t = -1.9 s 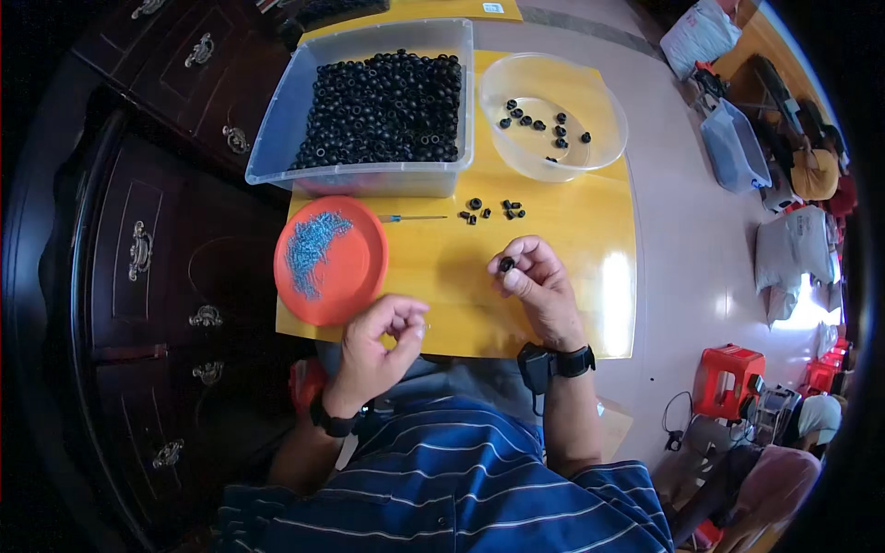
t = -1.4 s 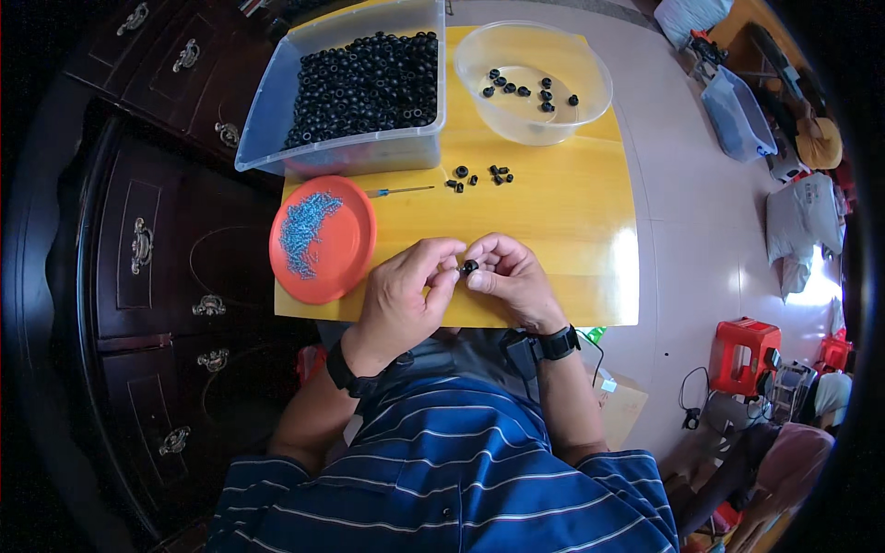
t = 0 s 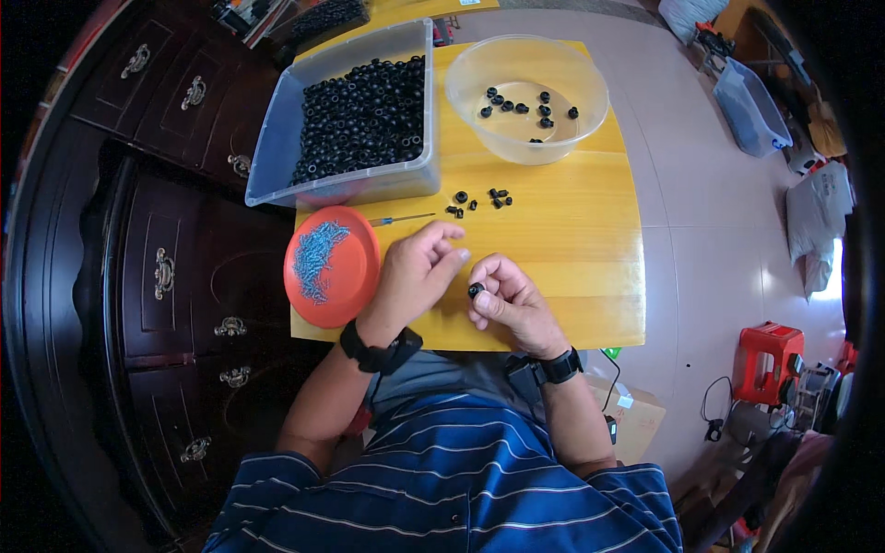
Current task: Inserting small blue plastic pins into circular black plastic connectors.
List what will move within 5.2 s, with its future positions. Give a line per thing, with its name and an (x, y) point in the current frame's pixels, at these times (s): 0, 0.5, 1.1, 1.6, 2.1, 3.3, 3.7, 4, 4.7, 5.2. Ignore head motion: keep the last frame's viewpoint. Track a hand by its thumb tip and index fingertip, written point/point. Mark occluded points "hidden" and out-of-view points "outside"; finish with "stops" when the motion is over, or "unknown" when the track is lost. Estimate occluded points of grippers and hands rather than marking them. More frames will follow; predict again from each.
black ring connector: (476, 290) (487, 281) (490, 275) (463, 291) (446, 307) (434, 298) stops
small black plastic plug: (451, 210) hidden hidden (447, 294) (433, 306) (425, 300) (425, 303) stops
left hand: (463, 255)/(460, 237) (477, 216)/(469, 204) (472, 242)/(467, 235) (441, 299)/(443, 285) (427, 308)/(426, 301) (418, 303)/(418, 296) (422, 306)/(419, 298) (419, 304)/(419, 296) (423, 309)/(423, 300) (424, 306)/(426, 295)
right hand: (478, 297)/(474, 282) (495, 273)/(491, 275) (497, 274)/(484, 266) (471, 286)/(465, 281) (450, 309)/(443, 301) (440, 304)/(433, 291) (439, 306)/(430, 297) (440, 305)/(427, 296) (443, 303)/(431, 299) (447, 299)/(433, 287)

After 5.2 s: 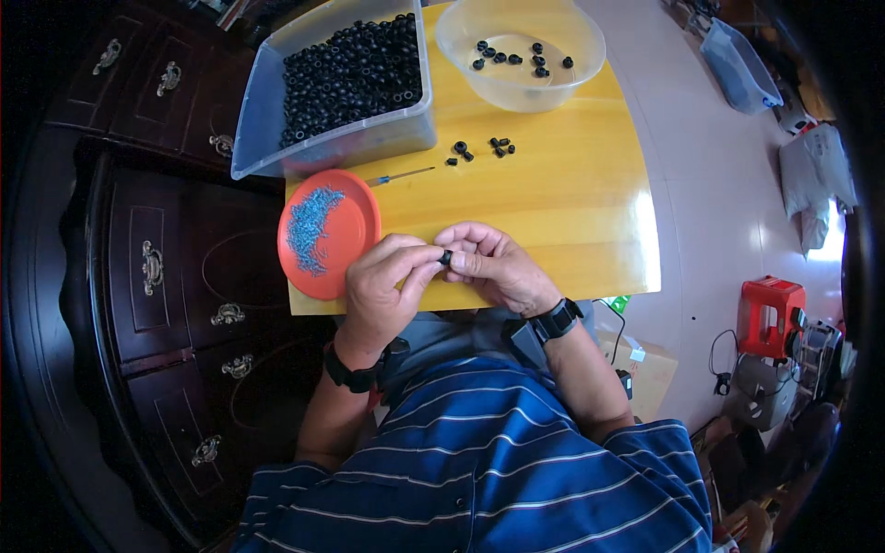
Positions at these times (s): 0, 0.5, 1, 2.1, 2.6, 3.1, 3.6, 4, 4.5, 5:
black ring connector: (445, 257) (443, 252) (442, 254) (444, 253) (449, 257) (446, 273) (445, 284) stops
small black plastic plug: (441, 259) (438, 255) (438, 254) (440, 253) (443, 256) (442, 272) (441, 280) (439, 281) (440, 283) (442, 275)
left hand: (432, 264)/(435, 250) (434, 261)/(431, 248) (433, 261)/(427, 254) (432, 265)/(428, 258) (443, 271)/(436, 245) (444, 288)/(449, 261) (447, 294)/(448, 270) (443, 297)/(450, 272) (453, 295)/(453, 274) (452, 287)/(450, 263)
right hand: (457, 254)/(440, 243) (456, 255)/(441, 240) (456, 256)/(440, 240) (460, 251)/(439, 238) (462, 249)/(448, 238) (460, 264)/(465, 257) (462, 275)/(469, 265) (455, 277)/(466, 267) (456, 280)/(466, 272) (460, 271)/(468, 265)

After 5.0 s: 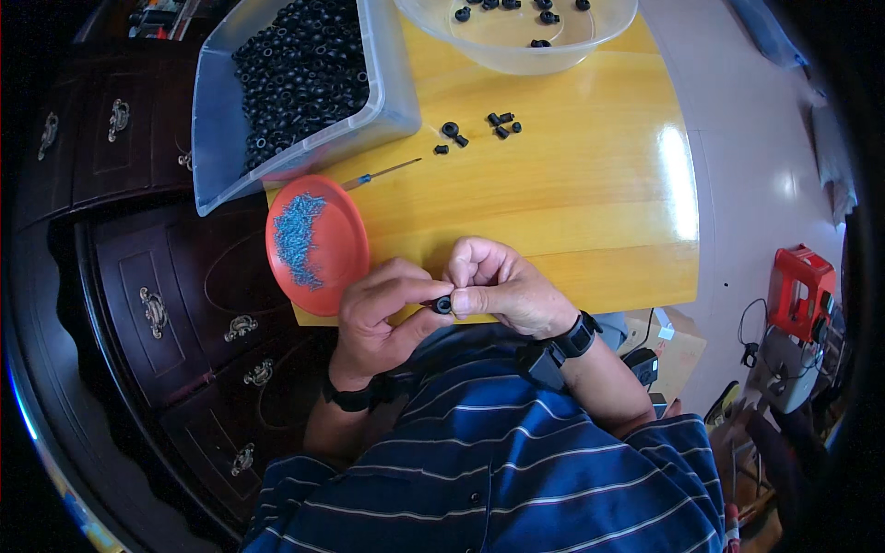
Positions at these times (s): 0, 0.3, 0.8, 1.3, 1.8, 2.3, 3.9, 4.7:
black ring connector: (442, 304) (442, 304) (485, 289) (619, 2) (575, 5) (580, 18) stops
black ring connector: (449, 129) (449, 129) (449, 129) (449, 129) (449, 129) (449, 129) (494, 219) (497, 228)
left hand: (451, 314)/(446, 287) (448, 315)/(443, 287) (419, 325)/(405, 295) (330, 249)/(322, 248) (321, 251)/(319, 251) (321, 264)/(318, 263) (348, 270)/(342, 271) (475, 236)/(476, 227)
right hand: (456, 302)/(467, 287) (451, 299)/(460, 288) (473, 300)/(468, 283) (614, 4)/outside (567, 4)/outside (486, 131)/(488, 116) (509, 218)/(493, 201) (512, 225)/(496, 215)

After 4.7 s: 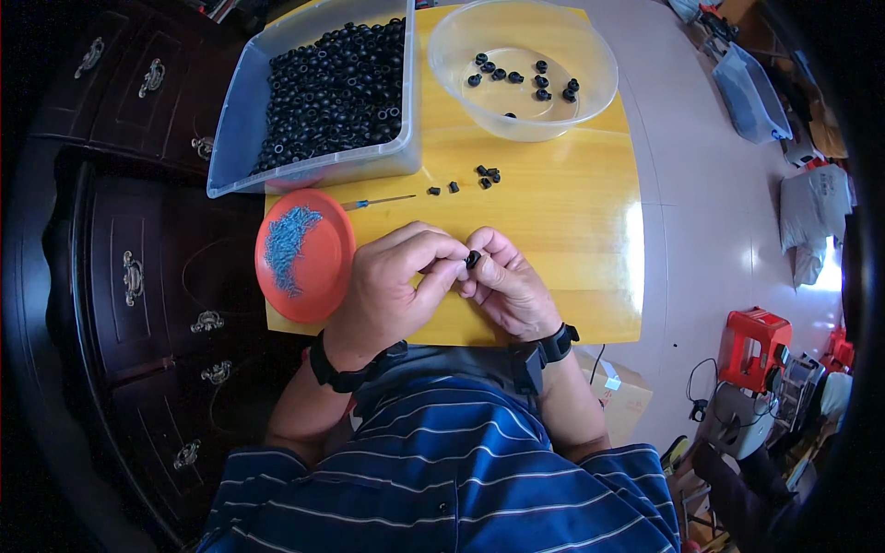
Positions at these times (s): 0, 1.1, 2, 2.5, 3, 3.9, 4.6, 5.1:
black ring connector: (473, 259) (469, 260) (453, 261) (435, 296) (423, 298) (413, 303) stops
small black plastic plug: (454, 187) (454, 187) (425, 246) (413, 275) (400, 304) (399, 307) (403, 302) (401, 298)
left hand: (455, 262)/(458, 254) (446, 226)/(447, 206) (422, 250)/(427, 237) (395, 295)/(396, 289) (395, 307)/(396, 296) (394, 309)/(396, 298) (398, 306)/(397, 297) (402, 302)/(397, 293)
right hand: (485, 258)/(472, 250) (485, 257)/(476, 248) (459, 267)/(447, 251) (444, 301)/(435, 280) (424, 309)/(421, 284) (403, 312)/(415, 295) (405, 309)/(415, 293) (415, 295)/(411, 291)

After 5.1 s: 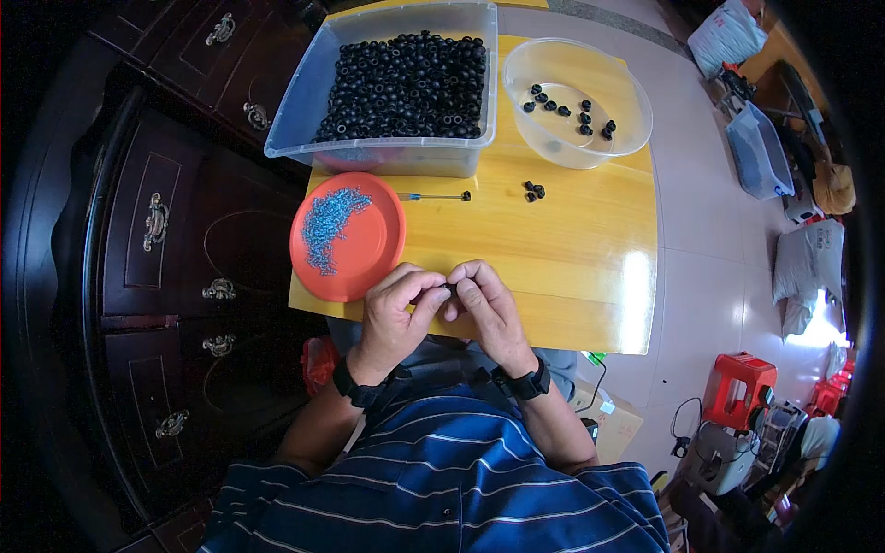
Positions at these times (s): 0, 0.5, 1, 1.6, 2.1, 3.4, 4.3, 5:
black ring connector: (452, 289) (453, 284) (456, 282) (454, 289) (452, 300) (447, 316) (451, 315) (444, 326)
small black plastic plug: (445, 286) (446, 285) (445, 281) (453, 287) (453, 298) (451, 310) stops
left hand: (443, 291)/(441, 281) (439, 290)/(440, 278) (441, 287)/(441, 274) (445, 292)/(446, 280) (451, 314)/(454, 287) (455, 328)/(456, 301) (460, 319)/(460, 301) (455, 325)/(457, 303)
right hand: (457, 286)/(453, 282) (470, 280)/(454, 272) (475, 279)/(460, 269) (471, 284)/(462, 274) (473, 292)/(458, 280) (457, 315)/(468, 304) (475, 297)/(472, 296) (465, 310)/(468, 306)

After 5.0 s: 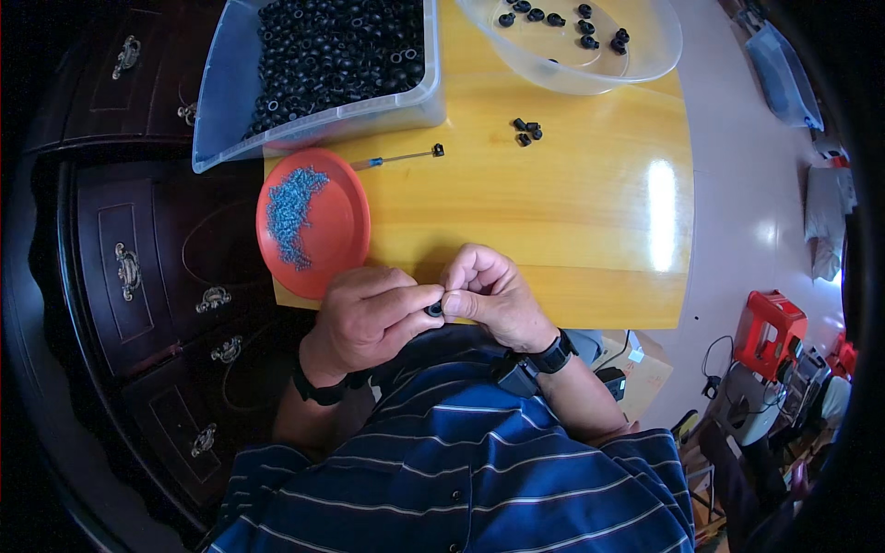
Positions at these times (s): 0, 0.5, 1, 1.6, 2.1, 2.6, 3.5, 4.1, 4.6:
black ring connector: (434, 307) (447, 301) (521, 204) outside stops
left hand: (437, 317)/(434, 294) (443, 317)/(436, 290) (441, 303)/(433, 283) (447, 292)/(443, 284) (266, 178)/(277, 147) (394, 53)/(381, 58) (416, 90)/(424, 102) (398, 103)/(410, 106) (364, 22)/(365, 33)
right hand: (446, 298)/(453, 290) (448, 294)/(455, 286) (515, 201)/(511, 189) (543, 86)/(548, 73) (446, 147)/(454, 120) (398, 122)/(401, 86) (380, 126)/(396, 113) (382, 122)/(396, 111) (386, 121)/(393, 103)

